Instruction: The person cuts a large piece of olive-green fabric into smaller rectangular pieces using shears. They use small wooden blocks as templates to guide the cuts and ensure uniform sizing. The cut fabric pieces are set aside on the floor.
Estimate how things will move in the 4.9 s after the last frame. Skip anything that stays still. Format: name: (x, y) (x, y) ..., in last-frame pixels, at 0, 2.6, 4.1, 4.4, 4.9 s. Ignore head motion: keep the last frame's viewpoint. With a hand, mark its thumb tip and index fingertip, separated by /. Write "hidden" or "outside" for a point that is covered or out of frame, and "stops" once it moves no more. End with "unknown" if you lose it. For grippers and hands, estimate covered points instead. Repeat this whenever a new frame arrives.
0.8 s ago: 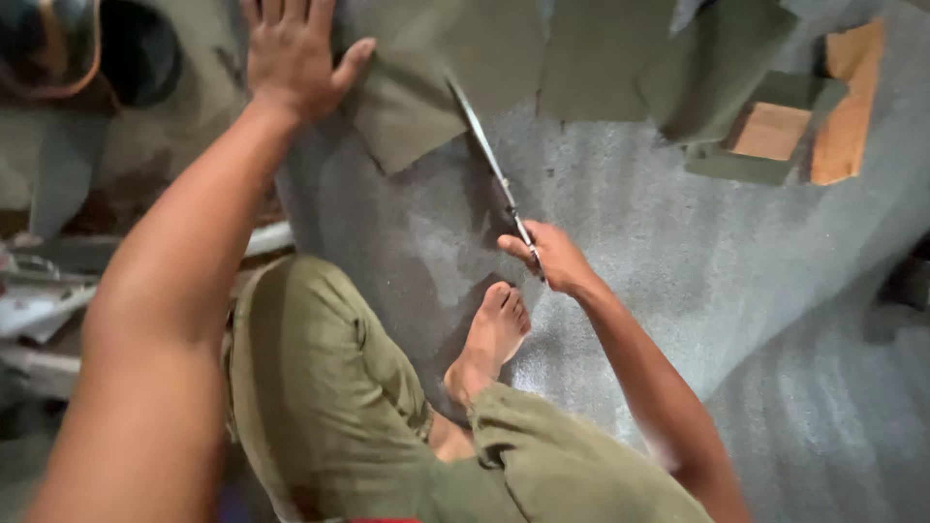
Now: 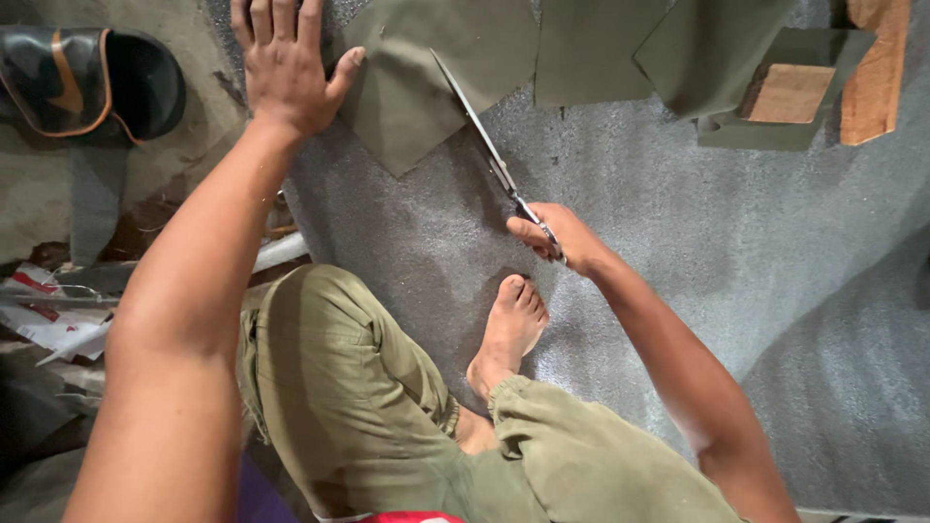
large metal shears: (501, 171) hidden (499, 174) (474, 153) (453, 128)
left hand: (348, 61)/outside (492, 64)/outside (347, 93)/(308, 27) (353, 95)/(314, 28) (353, 102)/(316, 33)
right hand: (510, 223)/(533, 239) (469, 230)/(468, 213) (504, 228)/(516, 227) (486, 206)/(501, 207) (460, 178)/(496, 190)

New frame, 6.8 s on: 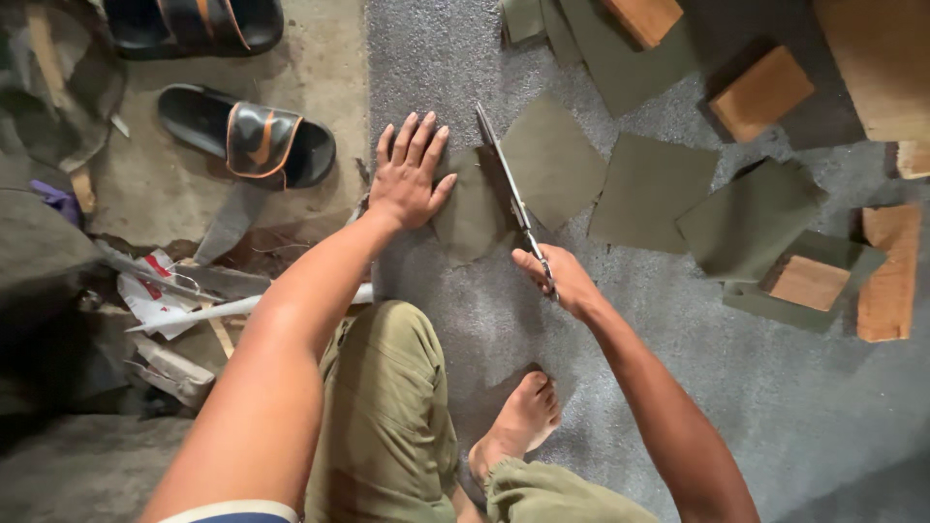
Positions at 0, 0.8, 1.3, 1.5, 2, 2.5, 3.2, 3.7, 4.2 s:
large metal shears: (519, 212) (568, 342) (636, 412) (663, 438) (660, 427) (672, 427) (674, 445) (680, 447) (668, 427)
bunch of olive fabric pieces: (574, 182) (574, 182) (574, 182) (587, 180) (620, 174) (757, 216) (641, 198) (774, 296) (619, 146)
left hand: (452, 179)/(440, 128) (440, 178)/(429, 133) (519, 98)/(499, 97) (597, 166)/(548, 130) (593, 157)/(590, 145) (722, 255)/(748, 180) (620, 179)/(623, 151) (733, 274)/(762, 248) (584, 126)/(576, 90)
right hand: (514, 253)/(539, 275) (552, 384)/(572, 380) (598, 425)/(592, 435) (644, 458)/(621, 458) (660, 468)/(614, 451) (690, 450)/(640, 435) (683, 475)/(627, 459) (688, 482)/(631, 463) (684, 470)/(632, 451)

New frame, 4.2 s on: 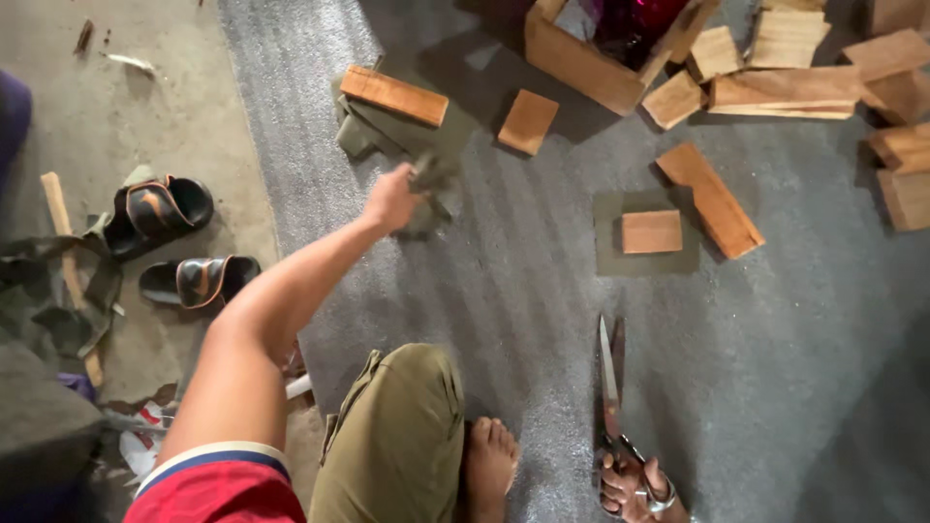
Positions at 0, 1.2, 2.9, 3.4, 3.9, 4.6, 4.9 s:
large metal shears: (612, 414) (512, 307) (376, 121) stops
bunch of olive fabric pieces: (426, 192) (345, 86) stops
left hand: (429, 196)/(415, 177) (344, 283)/(309, 256) (532, 305)/(496, 270) (598, 357)/(565, 309) (639, 362)/(600, 310) (617, 450)/(578, 376) (553, 413)/(510, 351)
right hand: (659, 459)/(608, 462) (517, 352)/(540, 357) outside/(912, 350) (742, 402)/(780, 387) (726, 381)/(788, 369) (773, 414)/(776, 417) outside

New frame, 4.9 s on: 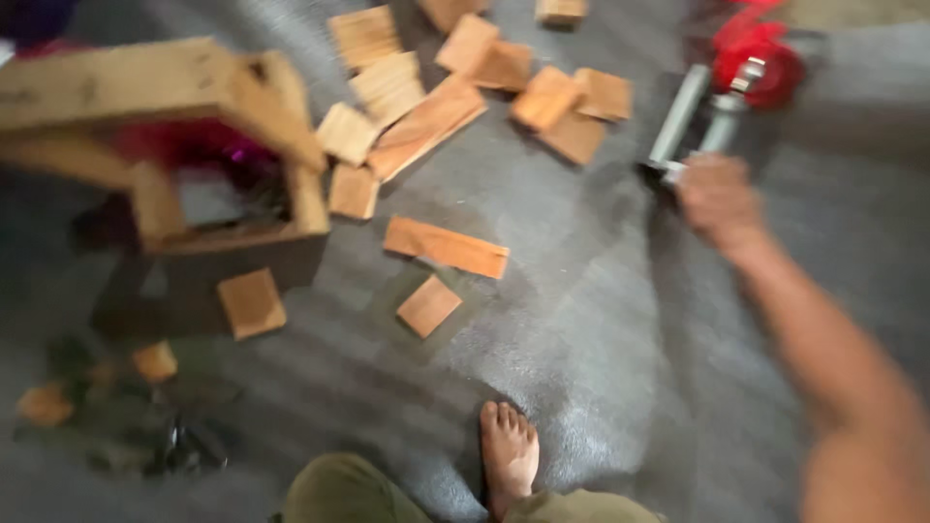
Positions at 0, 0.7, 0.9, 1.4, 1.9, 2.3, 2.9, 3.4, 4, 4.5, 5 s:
pneumatic staple gun with red hose: (700, 134) (684, 223) (668, 233) (661, 227) stops
long wooden block: (446, 247) (446, 247) (446, 247) (444, 235) (540, 255) (538, 256) (537, 261) (532, 266) (525, 265) (547, 287) (556, 278)
small wooden block: (429, 305) (429, 305) (429, 305) (432, 303) (440, 285) (344, 355) (153, 496) stops
small olive fabric square: (424, 340) (424, 340) (424, 340) (448, 322) (462, 299) (367, 362) (275, 438) (182, 516) stops
olive fabric rectangle: hidden hidden hidden hidden hidden hidden hidden hidden (134, 354) (462, 308) (400, 291)
left hand: (489, 431)/(430, 416) (269, 503)/outside (283, 474)/(245, 472) (449, 325)/(408, 286) (451, 300)/(422, 262) (363, 368)/(339, 328) (199, 369)/(183, 351) (169, 352)/(168, 341) (115, 442)/(67, 449) (386, 299)/(381, 290) (359, 293)/(349, 290)
right hand: (688, 193)/(688, 182) (701, 252)/(697, 230) (682, 261)/(667, 232) (497, 265)/(479, 223) (572, 293)/(575, 250) (567, 296)/(575, 255) (566, 300)/(572, 260) (564, 307)/(568, 266) (555, 305)/(560, 262) (554, 320)/(560, 276) (568, 332)/(584, 289)

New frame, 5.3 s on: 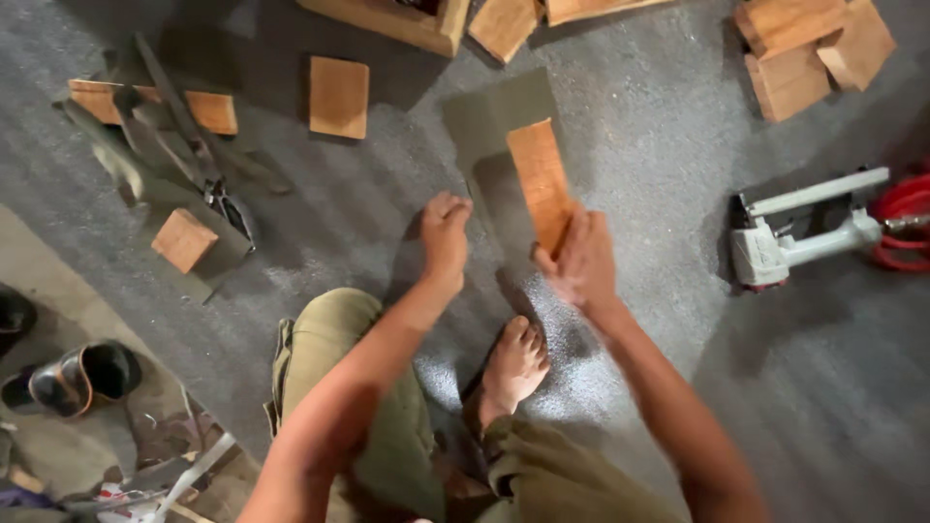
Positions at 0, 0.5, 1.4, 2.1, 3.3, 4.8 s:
pneumatic staple gun with red hose: (802, 232) (802, 232) (802, 232) (802, 232) (726, 256) (547, 208)
long wooden block: (542, 183) (509, 165) (514, 178) (513, 180) (526, 178) (486, 203)
olive fabric rectangle: (501, 153) (501, 153) (512, 169) (521, 197) (537, 191) (496, 195)
left hand: (464, 203)/(452, 189) (492, 206)/(463, 197) (500, 203)/(485, 197) (474, 192)/(469, 184) (514, 184)/(516, 168) (498, 274)/(468, 223)
right hand: (539, 249)/(581, 202) (506, 232)/(546, 184) (551, 196)/(560, 192) (489, 278)/(495, 268) (695, 259)/(711, 250) (546, 234)/(555, 229)

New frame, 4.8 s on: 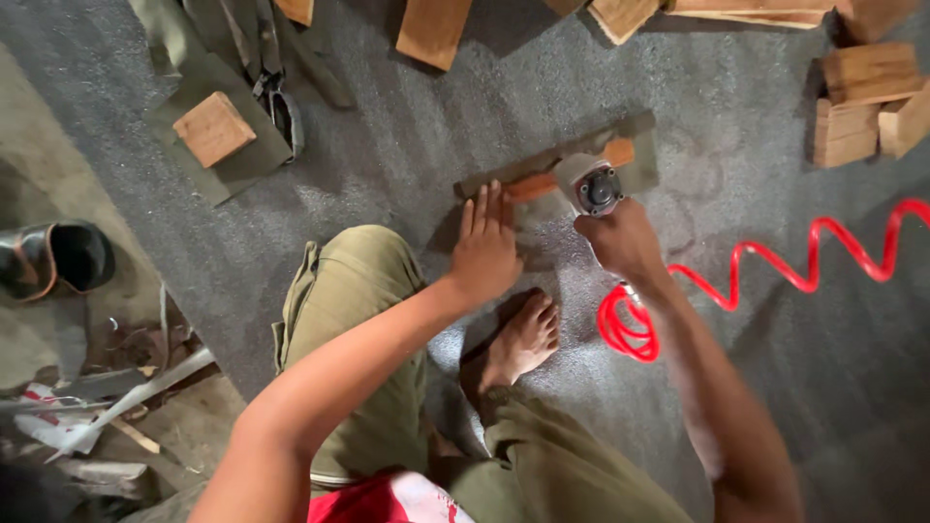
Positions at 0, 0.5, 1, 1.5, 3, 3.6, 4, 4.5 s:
pneumatic staple gun with red hose: (596, 200) (561, 206) (661, 245) (719, 288) stops
long wooden block: (552, 179) (570, 173) (570, 173) (557, 170) (528, 175) (535, 179) (542, 180) (536, 166)
olive fabric rectangle: (552, 174) (561, 173) (561, 173) (550, 175) (517, 180) (524, 185) (530, 185) (520, 170)
left hand: (517, 255)/(502, 196) (474, 276)/(449, 229) (489, 265)/(482, 225) (521, 191)/(510, 138) (496, 154)/(514, 130) (480, 164)/(493, 155) (474, 192)/(481, 167) (533, 190)/(553, 163)
right hand: (582, 226)/(589, 223) (553, 231)/(562, 222) (634, 257)/(644, 252) (589, 266)/(609, 241) (567, 188)/(568, 177) (568, 221)/(564, 207) (566, 227)/(562, 216) (624, 261)/(659, 222)

